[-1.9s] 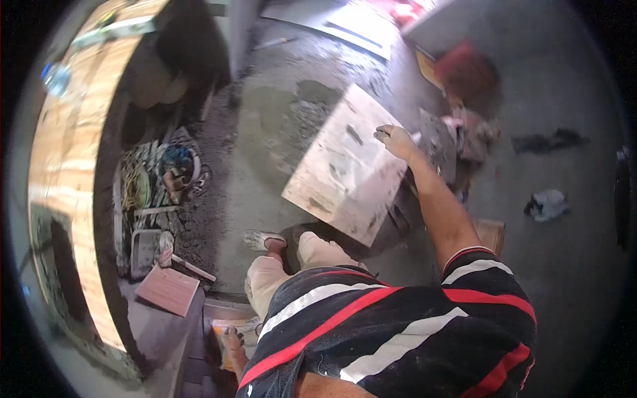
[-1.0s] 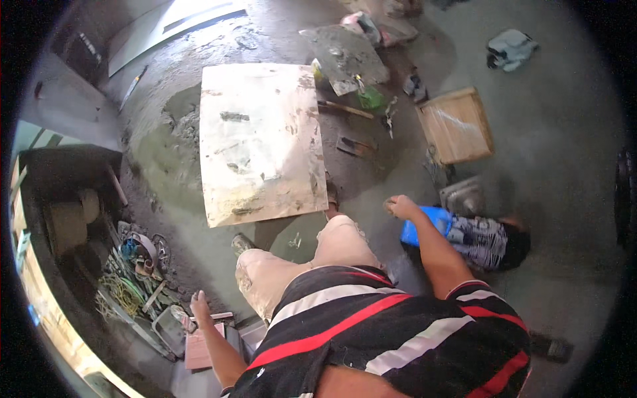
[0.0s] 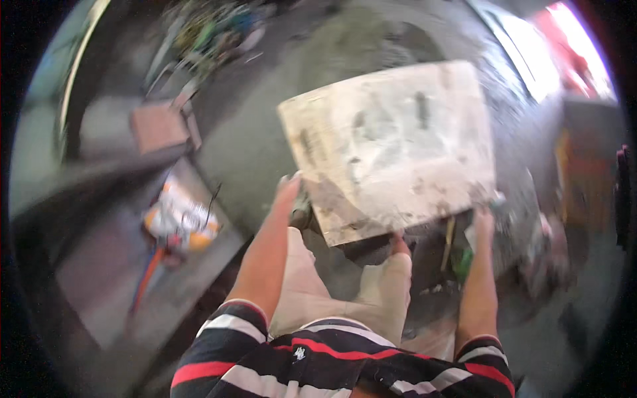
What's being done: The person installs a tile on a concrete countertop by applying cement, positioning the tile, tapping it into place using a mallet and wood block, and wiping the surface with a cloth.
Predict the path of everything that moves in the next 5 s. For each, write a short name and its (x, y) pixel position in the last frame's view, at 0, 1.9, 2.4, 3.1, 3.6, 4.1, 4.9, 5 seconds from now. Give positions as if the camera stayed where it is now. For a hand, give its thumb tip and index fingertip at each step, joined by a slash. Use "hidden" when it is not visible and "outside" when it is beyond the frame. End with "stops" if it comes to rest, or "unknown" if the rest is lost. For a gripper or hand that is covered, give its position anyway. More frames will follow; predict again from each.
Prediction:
cement-stained plywood board: (390, 149) (225, 273) (239, 275) (239, 260) (230, 271) (231, 256) stops
left hand: (300, 172)/(286, 175) (187, 337)/(186, 331) (206, 318)/(205, 312) (202, 303)/(201, 301) (199, 314)/(189, 312) (398, 167)/(403, 169) (422, 152)/(420, 154) (413, 147)/(413, 150)
right hand: (479, 204)/(485, 199) (356, 238)/(364, 236) (430, 236)/(432, 240) (400, 252)/(409, 251) (408, 242)/(412, 240) (445, 150)/(446, 151) (416, 157)/(417, 150) (413, 158)/(413, 150)

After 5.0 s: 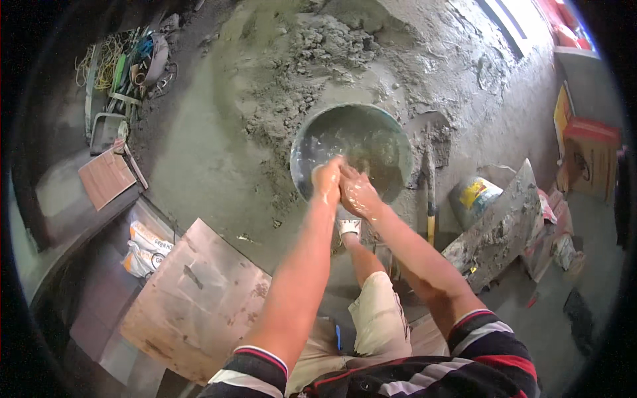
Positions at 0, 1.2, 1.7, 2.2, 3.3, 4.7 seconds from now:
left hand: (338, 159)/(339, 162) (218, 194)/(222, 193) (154, 247)/(154, 240) (83, 239)/(92, 237) (51, 217)/(55, 212) (83, 256)/(89, 254)
right hand: (336, 180)/(335, 169) (329, 245)/(316, 222) (178, 22)/outside unknown

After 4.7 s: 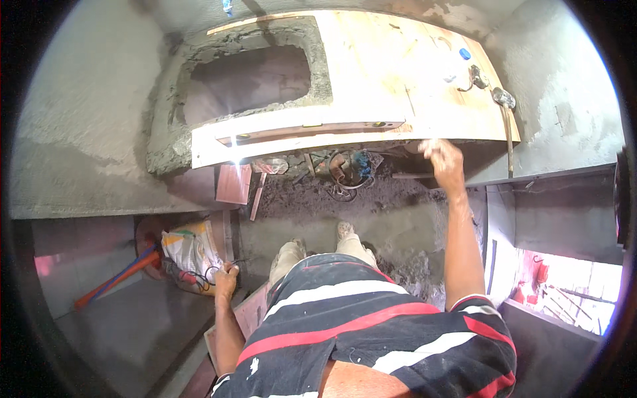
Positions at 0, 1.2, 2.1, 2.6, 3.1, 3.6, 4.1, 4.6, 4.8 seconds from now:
rubber mallet with wooden handle: (506, 107) (506, 107) (505, 107) (507, 143) (434, 102) (419, 99) (420, 100) (419, 102) (422, 70)
left hand: (236, 267)/(232, 264) (267, 247)/(265, 235) (437, 165)/(437, 145) (385, 79)/(387, 67) (393, 79)/(398, 69) (393, 79)/(398, 70) unknown
right hand: (430, 154)/(423, 151) (441, 232)/(448, 224) (508, 145)/(511, 146) (499, 169)/(494, 172) (442, 140)/(448, 120) (433, 138)/(434, 112) (434, 140)/(434, 115) (435, 140)/(433, 115) (435, 105)/(435, 80)

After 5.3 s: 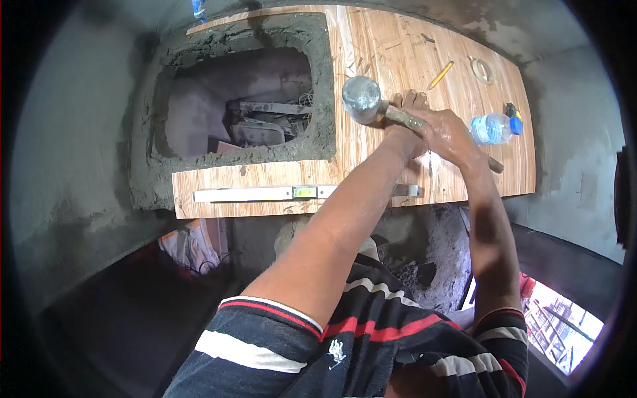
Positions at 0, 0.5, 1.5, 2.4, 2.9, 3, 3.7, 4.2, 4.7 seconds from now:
rubber mallet with wooden handle: (376, 106) (380, 101) (375, 84) (460, 98) (520, 210) (517, 208) (486, 175) (473, 196) (466, 179)
left hand: (428, 133)/(428, 114) (431, 138)/(428, 106) (430, 141)/(427, 105) (422, 115)/(421, 97) (410, 162)/(424, 151) (409, 163)/(423, 151) (401, 74)/(396, 51) (408, 33)/(402, 20) (392, 34)/(386, 18)
right hand: (418, 123)/(408, 107) (419, 126)/(409, 110) (411, 115)/(400, 98) (465, 153)/(465, 129) (516, 241)/(506, 223) (512, 241)/(502, 223) (482, 217)/(483, 197) (472, 234)/(473, 212) (464, 217)/(465, 195)

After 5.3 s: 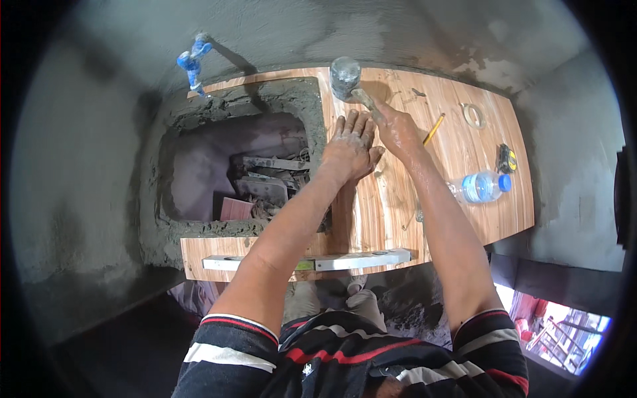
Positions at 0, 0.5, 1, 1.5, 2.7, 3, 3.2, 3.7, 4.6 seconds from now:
rubber mallet with wooden handle: (352, 87) (354, 79) (356, 78) (361, 80) (380, 79) (397, 78) (392, 78) (353, 82) (358, 81)
right hand: (380, 119)/(375, 98) (372, 106)/(371, 89) (372, 101)/(372, 87) (376, 102)/(376, 89) (393, 104)/(395, 91) (404, 104)/(405, 93) (403, 104)/(404, 89) (374, 108)/(373, 94) (376, 103)/(374, 89)

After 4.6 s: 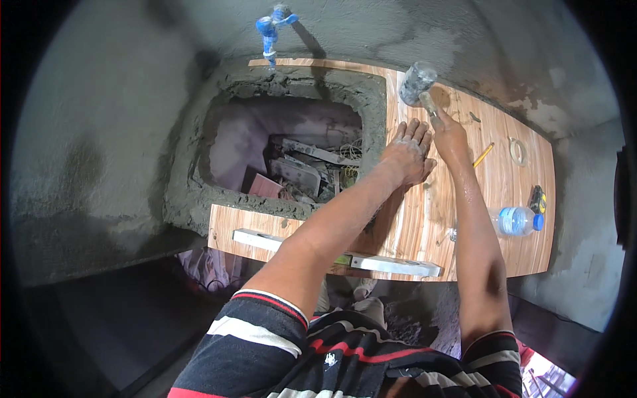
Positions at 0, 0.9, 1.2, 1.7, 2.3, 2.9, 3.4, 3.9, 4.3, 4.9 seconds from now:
rubber mallet with wooden handle: (421, 92) (416, 90) (417, 91) (425, 110) (458, 287) (453, 302) (462, 309) (465, 316) (470, 319) (471, 308)
left hand: (431, 160)/(425, 130) (277, 67)/(266, 65) (276, 71)/(266, 68) (275, 69)/(266, 70) (447, 124)/(444, 108) (443, 103)/(444, 86) (442, 142)/(447, 125) (446, 198)/(455, 180) (439, 222)/(449, 204) (411, 186)/(417, 159)
right hand: (434, 117)/(434, 103) (431, 116)/(431, 102) (433, 116)/(433, 103) (438, 149)/(441, 131) (458, 316)/(460, 301) (453, 332)/(457, 316) (464, 334)/(466, 319) (465, 342)/(467, 327) (465, 344)/(467, 330) (466, 337)/(470, 321)

